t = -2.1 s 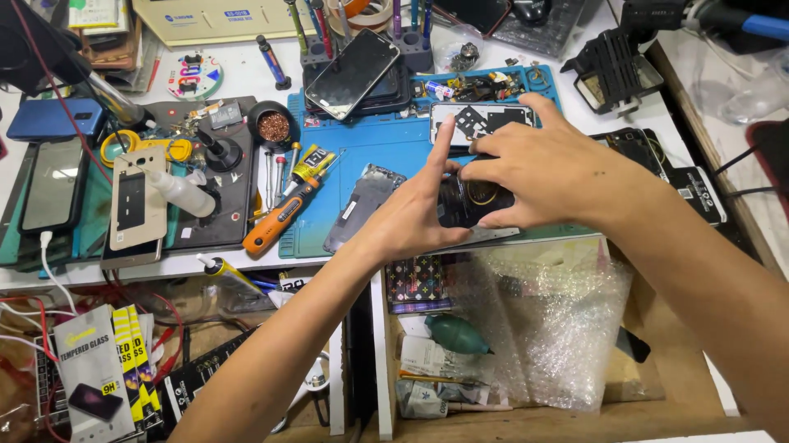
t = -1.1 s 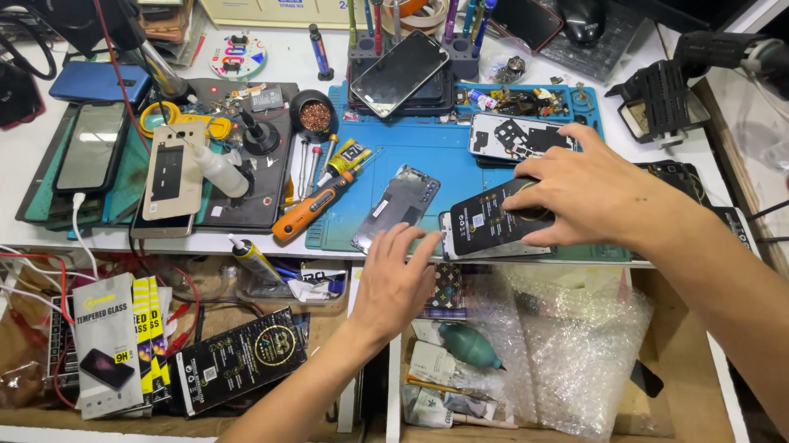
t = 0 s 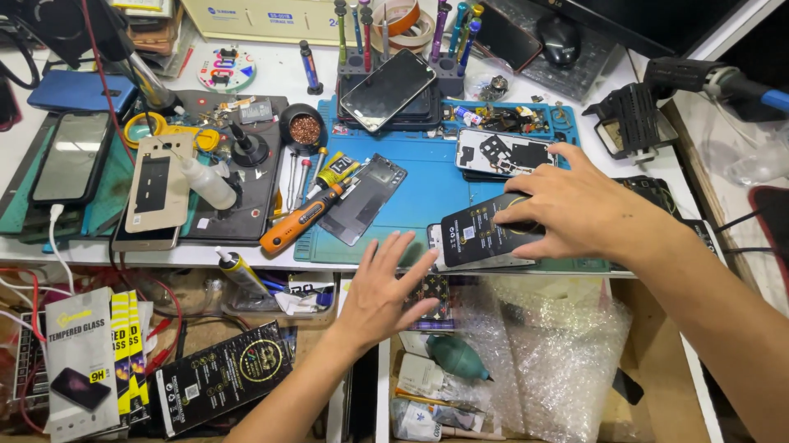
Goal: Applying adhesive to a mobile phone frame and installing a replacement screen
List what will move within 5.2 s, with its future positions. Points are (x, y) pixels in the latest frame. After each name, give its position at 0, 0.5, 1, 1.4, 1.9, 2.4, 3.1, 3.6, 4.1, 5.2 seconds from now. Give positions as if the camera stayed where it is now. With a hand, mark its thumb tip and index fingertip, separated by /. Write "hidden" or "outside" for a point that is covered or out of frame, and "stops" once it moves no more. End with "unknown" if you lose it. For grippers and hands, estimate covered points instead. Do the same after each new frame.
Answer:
phone with black replacement screen and gold logo: (498, 228) (491, 229) (485, 230) (487, 232) (485, 233) stops
left hand: (439, 301)/(435, 252) (444, 307)/(445, 253) (429, 304)/(439, 254) (412, 301)/(429, 242) (410, 302)/(439, 249) (408, 304)/(439, 250) (409, 302)/(439, 249) (409, 301)/(439, 248) stops

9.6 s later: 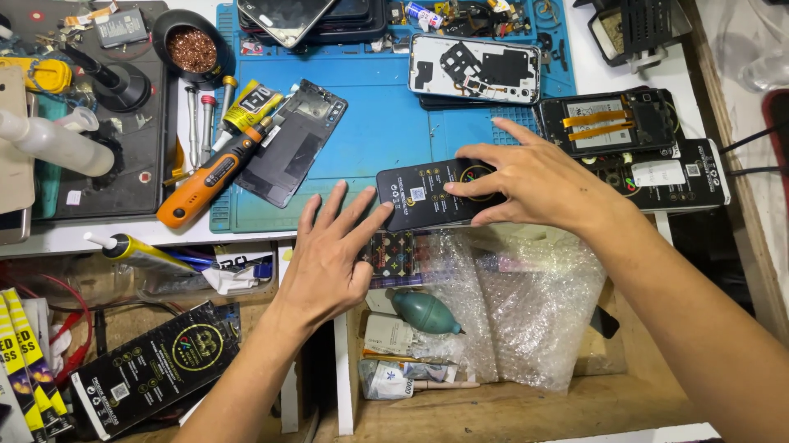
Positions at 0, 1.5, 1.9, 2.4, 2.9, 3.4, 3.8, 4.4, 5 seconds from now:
phone with black replacement screen and gold logo: (443, 194) (447, 195) (458, 197) (453, 200) (455, 201) (464, 209) (466, 222) (499, 160) (389, 79)
left hand: (357, 265)/(391, 207) (359, 228)/(390, 211) (384, 205)/(389, 204) (400, 183)/(411, 160) (413, 183)/(409, 171) (425, 193)/(400, 192) (432, 193)/(405, 203) (404, 216)/(436, 182) (338, 172)/(368, 126)
right hand: (473, 226)/(454, 192) (416, 237)/(445, 188) (399, 225)/(435, 189) (402, 226)/(443, 187) (403, 235)/(452, 190) (423, 239)/(466, 196) (438, 258)/(478, 211) (455, 252)/(509, 149) (398, 179)/(399, 54)

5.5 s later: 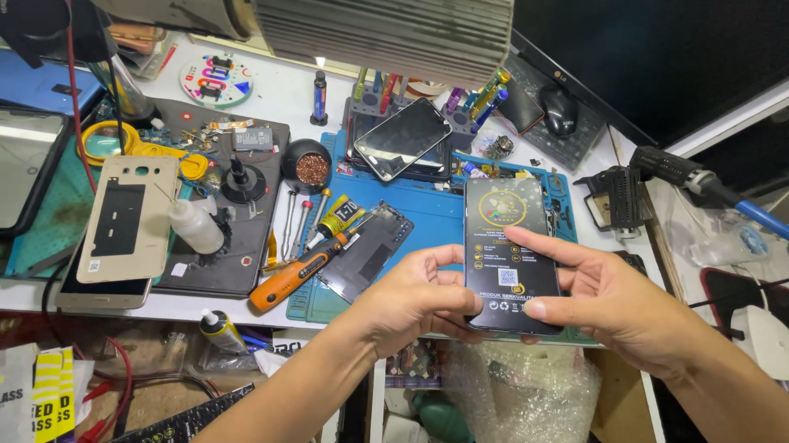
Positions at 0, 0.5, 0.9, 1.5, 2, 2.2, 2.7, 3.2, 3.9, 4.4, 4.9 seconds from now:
phone with black replacement screen and gold logo: (510, 255) (509, 260) (515, 277) (479, 281) (472, 332) (464, 366) (436, 389) (470, 423) (458, 421) (458, 417) (464, 423)
left hand: (482, 306)/(490, 271) (485, 321)/(500, 274) (505, 338)/(510, 286) (481, 337)/(478, 290) (475, 397)/(467, 336) (470, 431)/(461, 367) outside/(429, 394) outside/(462, 413) outside/(449, 411) outside/(452, 416) outside
right hand: (531, 308)/(504, 232) (529, 334)/(502, 242) (529, 362)/(510, 264) outside/(698, 248) (627, 355)/(615, 354) (608, 352)/(584, 372) (635, 377)/(589, 339) (603, 360)/(589, 369) (557, 353)/(541, 331) (546, 431)/(546, 330) outside/(473, 376)

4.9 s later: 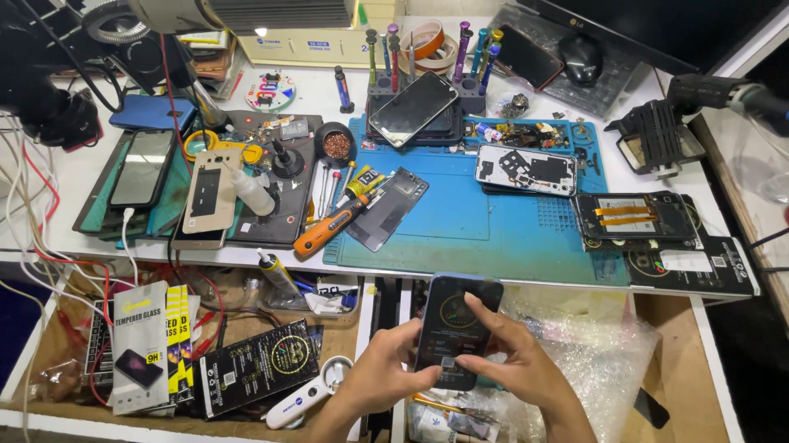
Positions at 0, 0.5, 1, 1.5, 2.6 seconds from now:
phone with black replacement screen and gold logo: (456, 332) (458, 340) (454, 332) (449, 340) (434, 303)
left hand: (439, 370)/(450, 347) (433, 370)/(435, 360) (434, 361)/(439, 343) (447, 349)/(449, 304) (434, 318)/(414, 256)
right hand: (463, 362)/(469, 298) (464, 370)/(462, 318) (456, 355)/(466, 289) (453, 355)/(454, 288) (482, 346)/(464, 285)

